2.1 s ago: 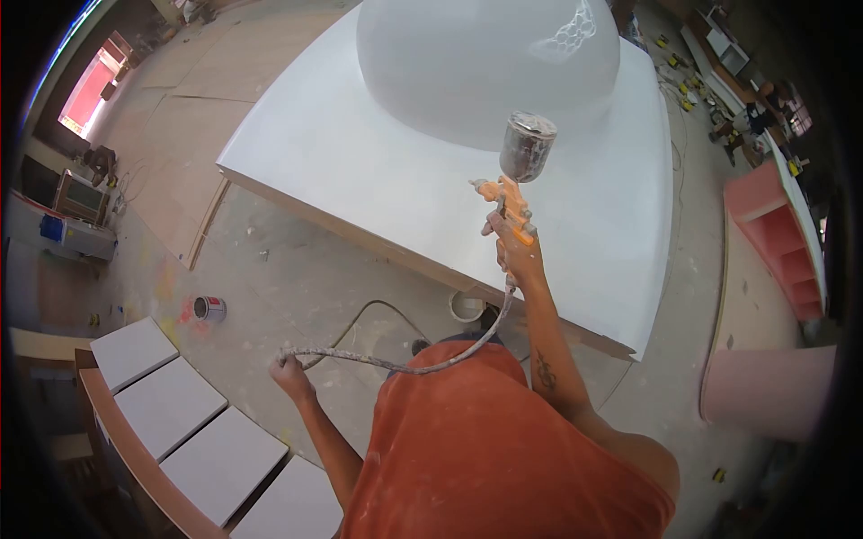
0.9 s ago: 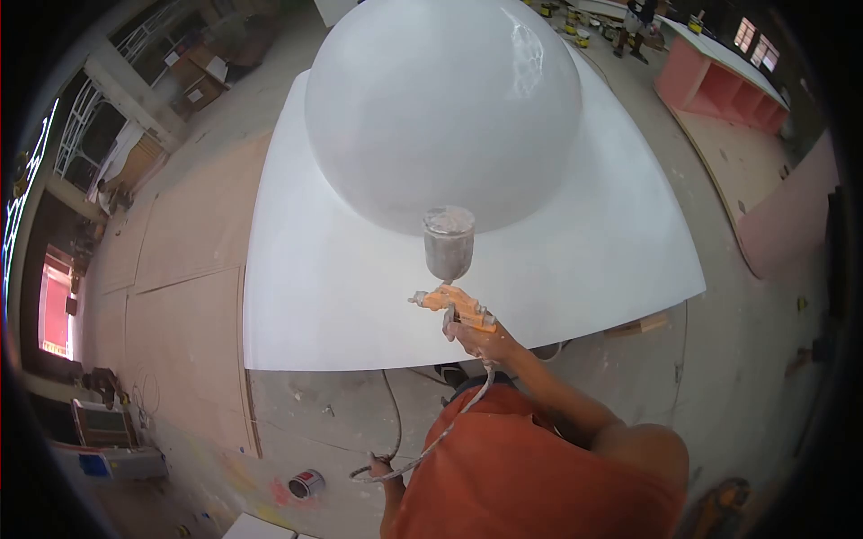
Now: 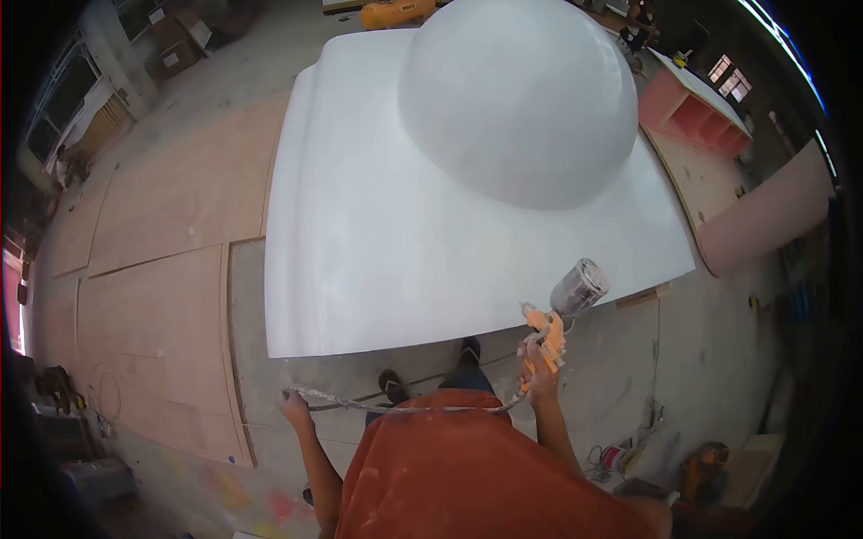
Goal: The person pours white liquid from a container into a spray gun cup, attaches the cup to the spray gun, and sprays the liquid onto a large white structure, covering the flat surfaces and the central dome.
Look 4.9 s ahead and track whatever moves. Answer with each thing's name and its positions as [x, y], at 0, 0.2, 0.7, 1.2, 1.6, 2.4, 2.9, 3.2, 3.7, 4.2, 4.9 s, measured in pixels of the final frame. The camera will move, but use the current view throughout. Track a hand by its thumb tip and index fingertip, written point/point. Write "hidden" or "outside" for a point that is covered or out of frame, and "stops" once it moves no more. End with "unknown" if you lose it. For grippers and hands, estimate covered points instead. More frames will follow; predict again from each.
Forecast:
orange spray gun with metal cup: [554, 323] [551, 319] [502, 252] [604, 253] [637, 250] [580, 260] [616, 267] [631, 271] [564, 241] [667, 270] [589, 229]
paint-stained air hose: [411, 411] [405, 411] [370, 367] [445, 349] [478, 339] [406, 394] [440, 388] [459, 390] [416, 399] [486, 388] [471, 380]
left hand: [293, 386]/[299, 396] [280, 383]/[288, 390] [261, 379]/[268, 392] [331, 366]/[336, 378] [361, 360]/[364, 368] [297, 419]/[302, 437] [309, 407]/[304, 420] [323, 414]/[321, 428] [287, 423]/[286, 436] [349, 422]/[343, 431] [317, 438]/[313, 450]
right hand: [535, 342]/[529, 343] [528, 337]/[523, 340] [482, 264]/[481, 274] [588, 258]/[583, 268] [620, 254]/[614, 260] [557, 275]/[554, 286] [597, 273]/[593, 285] [613, 276]/[606, 289] [540, 260]/[539, 276] [648, 276]/[642, 286] [566, 250]/[566, 269]

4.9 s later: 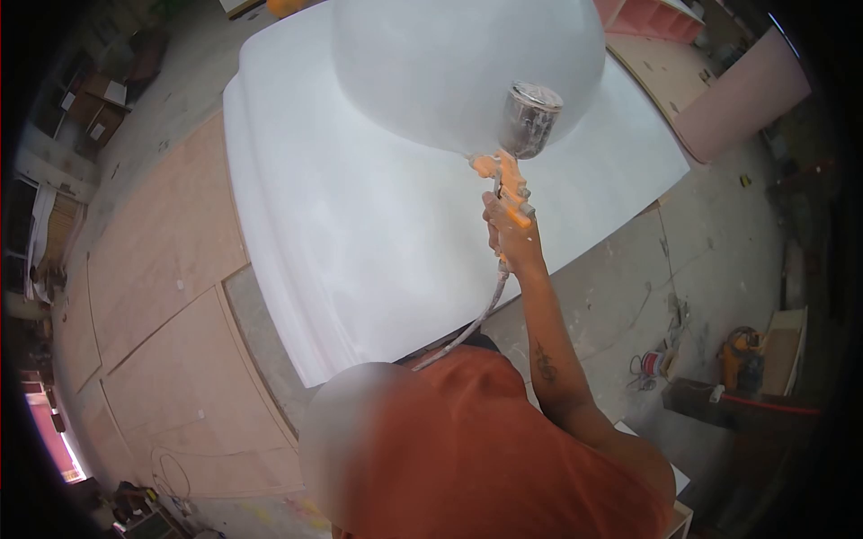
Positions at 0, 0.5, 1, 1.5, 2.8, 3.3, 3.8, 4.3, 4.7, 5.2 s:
orange spray gun with metal cup: [508, 167] [636, 157] [528, 161] [611, 154] [639, 136] [542, 121] [609, 127] [624, 119] [527, 90] [644, 103]
paint-stained air hose: [465, 334] [525, 306] [481, 324] [509, 317] [527, 301] [484, 300] [523, 298] [531, 289] [475, 282] [539, 284]
left hand: [344, 431]/[345, 443] [374, 406]/[365, 408] [354, 428]/[357, 434] [339, 407]/[334, 411] [384, 401]/[380, 403] [372, 416]/[373, 423] [378, 403]/[380, 415] [385, 394]/[379, 402] [361, 417]/[362, 427] [385, 389]/[379, 400]
right hand: [490, 197]/[497, 215] [619, 169]/[617, 182] [507, 189]/[514, 206] [588, 171]/[584, 188] [615, 154]/[610, 168] [518, 151]/[525, 171] [584, 149]/[584, 167] [602, 135]/[602, 151] [497, 125]/[506, 145] [620, 117]/[621, 133]

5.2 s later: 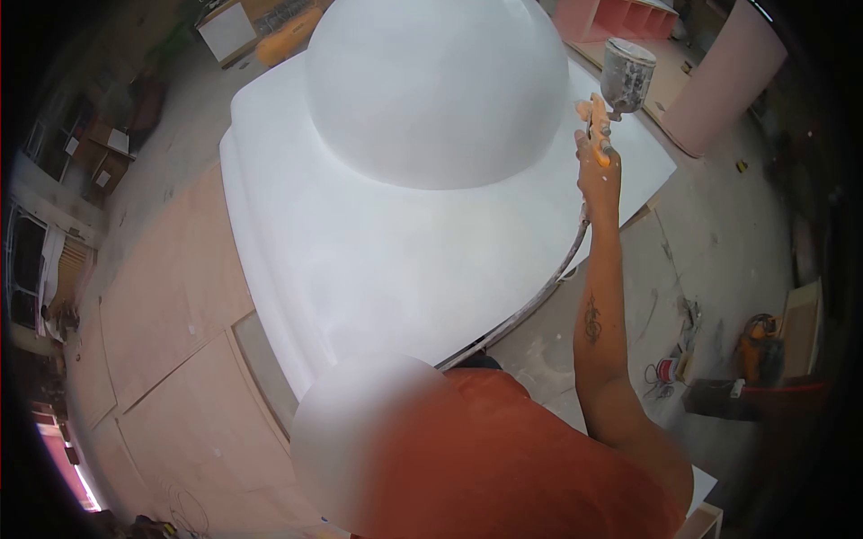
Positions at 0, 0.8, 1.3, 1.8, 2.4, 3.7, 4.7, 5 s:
orange spray gun with metal cup: [600, 115] [483, 88] [604, 79] [459, 58] [595, 46] [572, 10] [529, 9] [470, 3]
paint-stained air hose: [531, 309] [482, 301] [546, 285] [472, 326] [534, 292] [552, 270] [520, 265] [526, 262]
left hand: [386, 422]/[382, 433] [371, 439]/[373, 450] [391, 417]/[383, 421] [379, 429]/[376, 437] [402, 410]/[396, 417] [409, 401]/[403, 402] [405, 387]/[402, 398] [412, 393]/[408, 402]
right hand: [576, 135]/[581, 150] [461, 127]/[474, 146] [579, 100]/[586, 115] [441, 96]/[457, 113] [575, 67]/[583, 80] [556, 35]/[564, 48] [512, 33]/[524, 45] [461, 26]/[473, 33]

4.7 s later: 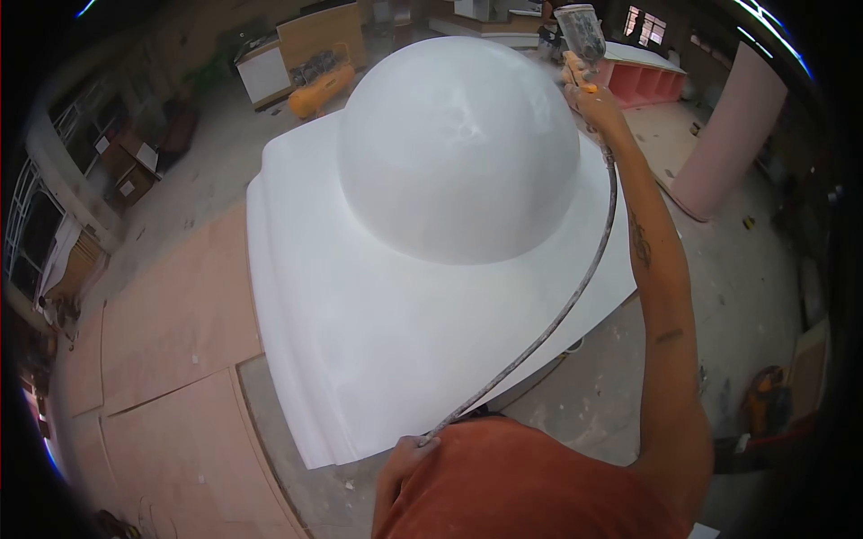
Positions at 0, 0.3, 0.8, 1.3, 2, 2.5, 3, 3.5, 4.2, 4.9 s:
orange spray gun with metal cup: [578, 66] [533, 56] [497, 33] [537, 55] [511, 46] [501, 40] [477, 52] [510, 63] [472, 75] [536, 89]
paint-stained air hose: [562, 315] [568, 313] [545, 299] [558, 306] [548, 302] [551, 309] [534, 291] [539, 289] [534, 288] [568, 314]
left hand: [437, 440]/[430, 453] [445, 447]/[437, 458] [431, 450]/[426, 462] [460, 434]/[450, 447] [467, 454]/[455, 471] [461, 455]/[456, 466] [484, 447]/[479, 461] [489, 433]/[485, 446] [480, 429]/[475, 441] [469, 438]/[460, 452]
right hand: [564, 88]/[572, 100] [525, 76]/[534, 84] [490, 51]/[499, 59] [526, 73]/[535, 79] [498, 62]/[505, 68] [488, 59]/[496, 62] [460, 64]/[466, 67] [494, 79]/[501, 83] [459, 86]/[464, 92] [524, 103]/[530, 107]

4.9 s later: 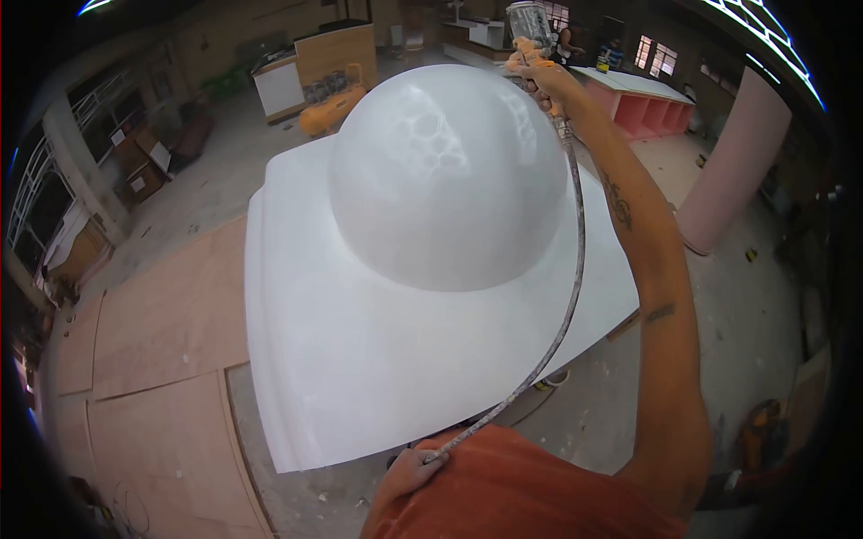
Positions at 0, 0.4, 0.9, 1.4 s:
orange spray gun with metal cup: [529, 55] [492, 31] [584, 62] [523, 43]
paint-stained air hose: [572, 310] [572, 308] [591, 332] [576, 360]
left hand: [447, 455]/[434, 472] [451, 478]/[444, 489] [438, 478]/[430, 489] [425, 492]/[419, 499]
right hand: [516, 68]/[524, 75] [487, 47]/[496, 57] [570, 81]/[580, 92] [515, 63]/[527, 77]

